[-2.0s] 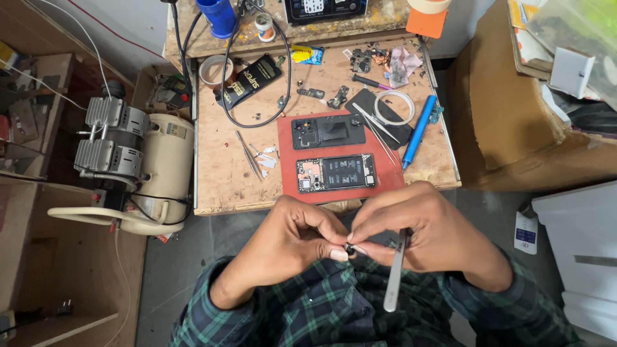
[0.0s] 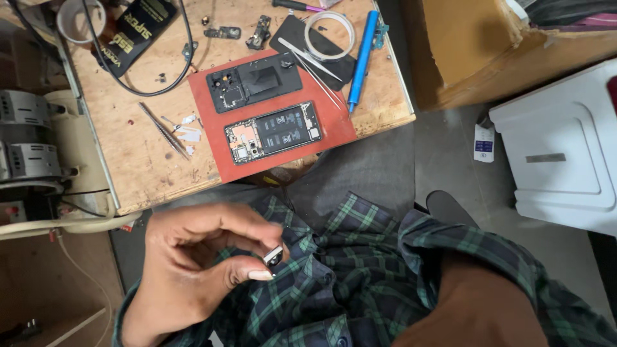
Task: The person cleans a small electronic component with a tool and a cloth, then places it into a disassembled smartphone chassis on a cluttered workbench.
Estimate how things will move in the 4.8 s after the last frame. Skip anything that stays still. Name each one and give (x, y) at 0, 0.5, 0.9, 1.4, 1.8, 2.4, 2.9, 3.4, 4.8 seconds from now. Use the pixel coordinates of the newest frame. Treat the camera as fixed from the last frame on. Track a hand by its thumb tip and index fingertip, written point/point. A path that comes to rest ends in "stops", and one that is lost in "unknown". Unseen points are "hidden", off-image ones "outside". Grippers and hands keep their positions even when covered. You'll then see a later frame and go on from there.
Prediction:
small square camera module: (274, 257) (245, 270) (255, 277) (248, 283) (250, 288) (252, 294) (259, 293) (252, 295) (252, 300)
long silver tweezers: hidden (457, 257) (387, 262) (385, 301) (371, 323) outside outside outside outside
left hand: (267, 267)/(268, 237) (242, 281)/(247, 249) (251, 290)/(254, 257) (252, 283)/(225, 276) (256, 288)/(221, 294) (260, 294)/(221, 304) (269, 295)/(231, 302) (260, 293)/(221, 306) (264, 298)/(225, 314)
right hand: outside (424, 260)/(354, 257) (322, 284)/(318, 250) (314, 299)/(318, 281) (297, 308)/(300, 304) (290, 327)/(304, 323) (288, 341)/(299, 331) (285, 334)/(297, 329) (290, 319)/(287, 332)

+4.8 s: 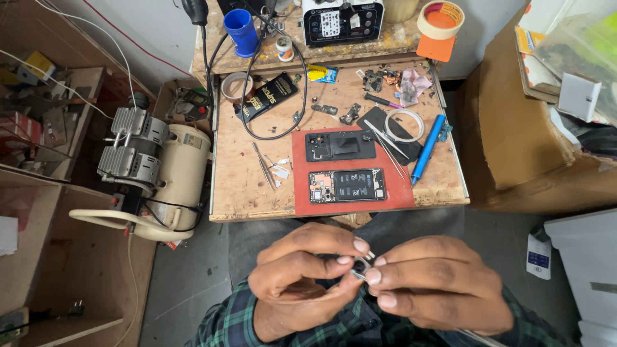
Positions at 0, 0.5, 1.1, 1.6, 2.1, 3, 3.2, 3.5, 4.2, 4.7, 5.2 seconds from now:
small square camera module: (360, 267) (359, 269) (365, 275) (367, 277) (369, 277) (366, 281) (365, 281) (365, 283) stops
long silver tweezers: (443, 320) (446, 323) (464, 299) (479, 279) (475, 269) (466, 278) (467, 282) (465, 282) (466, 269) stops
left hand: (363, 272)/(345, 267) (361, 273)/(343, 265) (367, 279)/(350, 271) (363, 287)/(369, 263) (360, 282)/(377, 259) (361, 285)/(374, 263) (358, 285)/(373, 264) (359, 285)/(373, 266) (364, 291)/(373, 273) (359, 291)/(372, 274) (364, 292)/(372, 276)
right hand: (378, 295)/(384, 291) (378, 293)/(388, 294) (380, 300)/(388, 295) (408, 289)/(421, 271) (402, 274)/(411, 262) (400, 282)/(407, 269) (403, 287)/(403, 271) (399, 286)/(402, 273) (403, 289)/(405, 274) (401, 288)/(405, 273) (394, 291)/(401, 275)

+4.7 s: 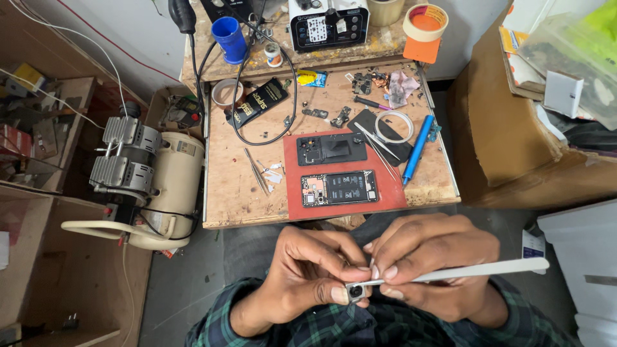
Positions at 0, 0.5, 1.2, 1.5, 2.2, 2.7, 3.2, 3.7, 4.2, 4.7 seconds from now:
long silver tweezers: (451, 273) (449, 272) (457, 286) (450, 289) (451, 274) (445, 297) (452, 282) (458, 293) (454, 296) (462, 308)
right hand: (389, 289)/(392, 274) (382, 293)/(389, 276) (387, 289)/(389, 275) (380, 294)/(384, 281) (384, 283)/(388, 268) (369, 291)/(382, 281) (392, 287)/(391, 271) (390, 291)/(391, 275) (388, 295)/(389, 279) (383, 290)/(394, 281)

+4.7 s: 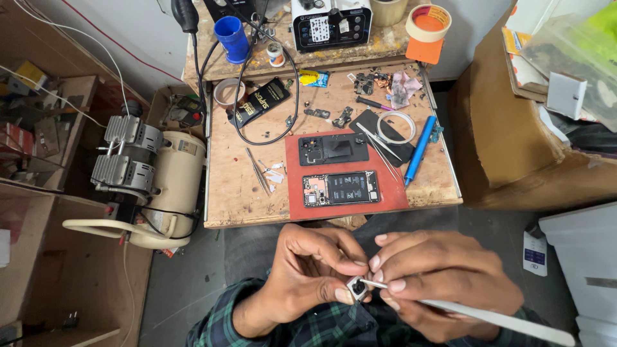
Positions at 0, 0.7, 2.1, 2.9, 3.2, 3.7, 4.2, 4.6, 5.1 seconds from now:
long silver tweezers: (466, 309) (469, 306) (426, 252) (426, 253) (427, 255) (424, 254) (424, 254) (424, 254) (419, 248)
left hand: (349, 295)/(356, 273) (347, 289)/(356, 271) (352, 292)/(349, 264) (352, 302)/(352, 270) (353, 305)/(353, 275) (348, 305)/(353, 274) (351, 305)/(355, 278) stops
right hand: (386, 291)/(398, 282) (390, 293)/(396, 280) (393, 281)/(384, 260) (397, 285)/(384, 261) (397, 290)/(385, 266) (399, 288)/(385, 266) (398, 288)/(384, 267) (399, 289)/(385, 268) (397, 281)/(382, 264)

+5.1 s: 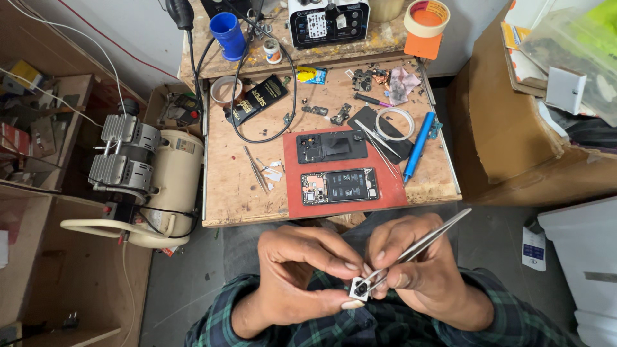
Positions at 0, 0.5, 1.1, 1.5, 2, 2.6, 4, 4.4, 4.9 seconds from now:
small square camera module: (360, 288) (359, 287) (360, 288) (361, 289) (360, 288) (361, 289) (356, 287) (354, 287) (328, 215)
long silver tweezers: (418, 246) (417, 245) (417, 245) (419, 244) (420, 242) (420, 242) (428, 251) (426, 248) (456, 154)
left hand: (352, 305)/(350, 274) (352, 303)/(351, 274) (351, 304)/(349, 275) (351, 304)/(351, 275) (351, 303)/(351, 273) (351, 304)/(350, 274) (350, 299)/(351, 272) (346, 296)/(346, 272) (333, 321)/(335, 309)
right hand: (396, 279)/(381, 262) (395, 276)/(381, 261) (397, 276)/(381, 261) (397, 276)/(383, 261) (396, 276)/(382, 261) (398, 276)/(382, 261) (399, 291)/(386, 266) (399, 289)/(386, 266) (473, 166)/(446, 164)

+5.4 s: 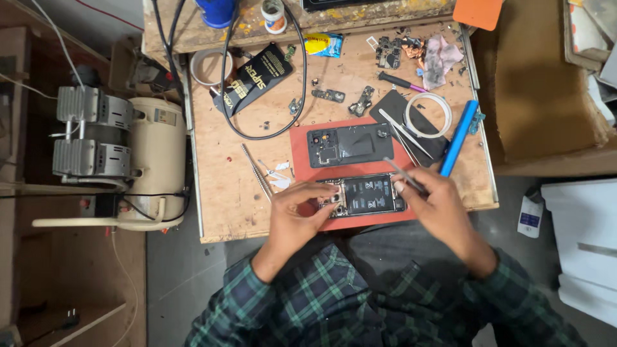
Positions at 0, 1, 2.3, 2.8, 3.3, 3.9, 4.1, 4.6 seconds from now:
small square camera module: (335, 198) (354, 195) stops
long silver tweezers: (406, 176) (382, 166) (387, 165) stops
crumpled pink cloth: (441, 60) (441, 60) (441, 60) (441, 60) (441, 60) (392, 62) (380, 61) (384, 70)
left hand: (335, 204)/(334, 192) (272, 154)/(267, 143) (239, 130)/(214, 101) (241, 132)/(214, 102) (245, 134)/(213, 104) (244, 135)/(224, 117) (242, 138)/(227, 120) (243, 136)/(217, 108)
right hand: (399, 185)/(397, 177) (403, 179)/(388, 162) (322, 125)/(324, 92) (341, 106)/(334, 78) (392, 96)/(388, 56) (380, 92)/(364, 70) (382, 86)/(373, 60) (382, 86)/(378, 73)

